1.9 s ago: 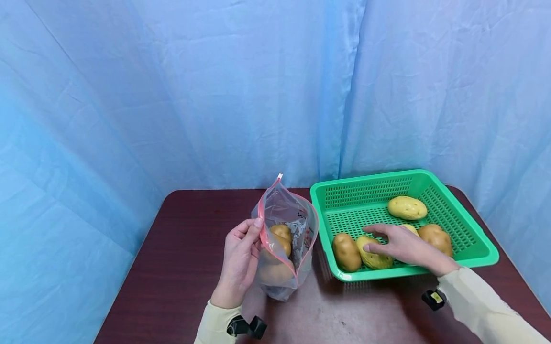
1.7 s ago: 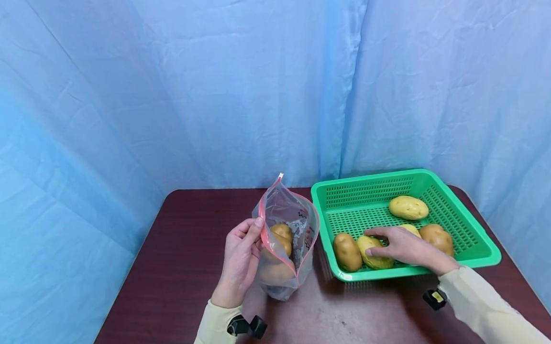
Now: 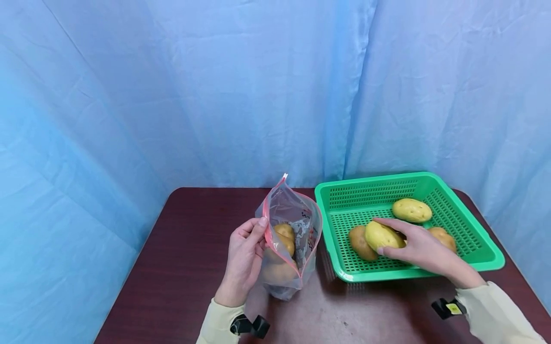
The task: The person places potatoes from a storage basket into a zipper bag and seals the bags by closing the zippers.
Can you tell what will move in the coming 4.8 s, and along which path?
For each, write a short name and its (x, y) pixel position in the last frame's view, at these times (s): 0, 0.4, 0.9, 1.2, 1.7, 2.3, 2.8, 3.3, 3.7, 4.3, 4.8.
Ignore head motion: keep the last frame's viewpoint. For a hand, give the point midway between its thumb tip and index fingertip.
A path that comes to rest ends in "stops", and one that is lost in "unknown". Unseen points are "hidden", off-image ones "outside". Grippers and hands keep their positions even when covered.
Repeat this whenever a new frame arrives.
large yellow potato: (384, 238) (384, 234) (376, 227) (372, 222) (349, 213) (320, 208) (305, 217) (302, 226) (298, 243) (296, 236) (301, 242)
left hand: (272, 221) (274, 221) (275, 221) (277, 221) (281, 222) (286, 223) (282, 221) (278, 221) (274, 223) (277, 224) (282, 224)
right hand: (377, 233) (381, 228) (374, 222) (372, 217) (351, 209) (324, 205) (303, 216) (305, 217) (332, 228) (311, 211) (340, 212)

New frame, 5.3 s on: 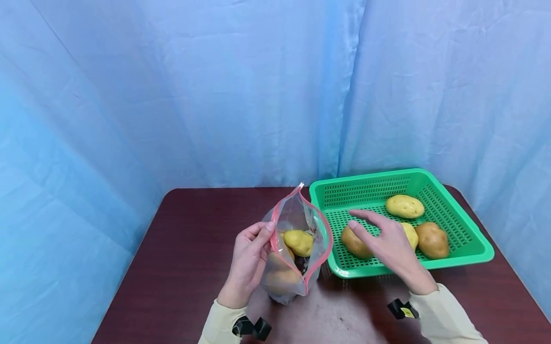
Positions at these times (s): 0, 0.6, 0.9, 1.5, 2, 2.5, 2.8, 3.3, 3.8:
oval brown potato: (356, 241) (356, 241) (356, 241) (356, 241) (359, 241) (358, 238) (358, 239) (361, 235) (366, 230)
right hand: (353, 217) (357, 221) (356, 224) (354, 226) (353, 229) (352, 233) (353, 237) (356, 231) (361, 226)

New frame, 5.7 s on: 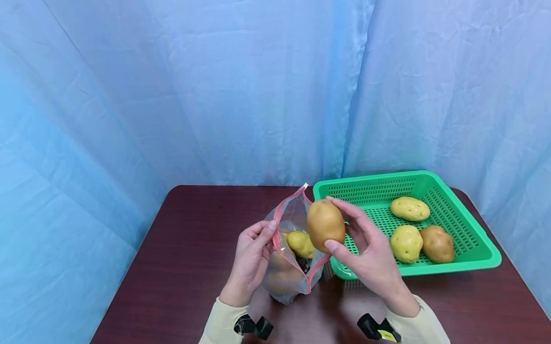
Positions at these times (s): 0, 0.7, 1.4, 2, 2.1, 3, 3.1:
clear zipper bag with pink seal: (297, 246) (295, 248) (297, 250) (293, 246) (293, 245) (295, 258) (296, 258)
oval brown potato: (325, 226) (301, 236) (302, 263) (299, 260) (299, 258) (302, 273) (301, 273)
right hand: (333, 221) (305, 230) (330, 227) (318, 224) (309, 222) (361, 231) (369, 230)

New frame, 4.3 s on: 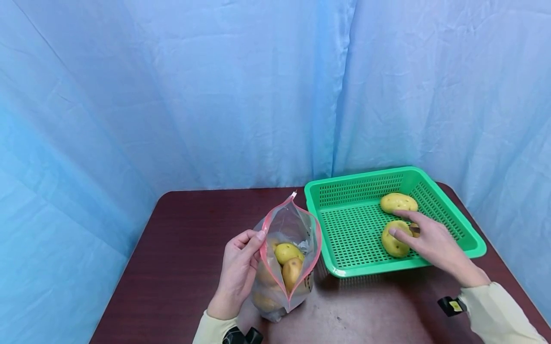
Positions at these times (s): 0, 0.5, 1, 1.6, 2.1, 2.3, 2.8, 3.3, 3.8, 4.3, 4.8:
round yellow potato: (397, 239) (397, 239) (389, 239) (389, 239) (388, 238) (388, 238) (389, 239) (392, 232) (392, 226) (384, 225) (371, 224)
right hand: (396, 221) (392, 222) (388, 230) (386, 230) (383, 235) (382, 236) (383, 236) (389, 229) (391, 223) (387, 222) (375, 223)

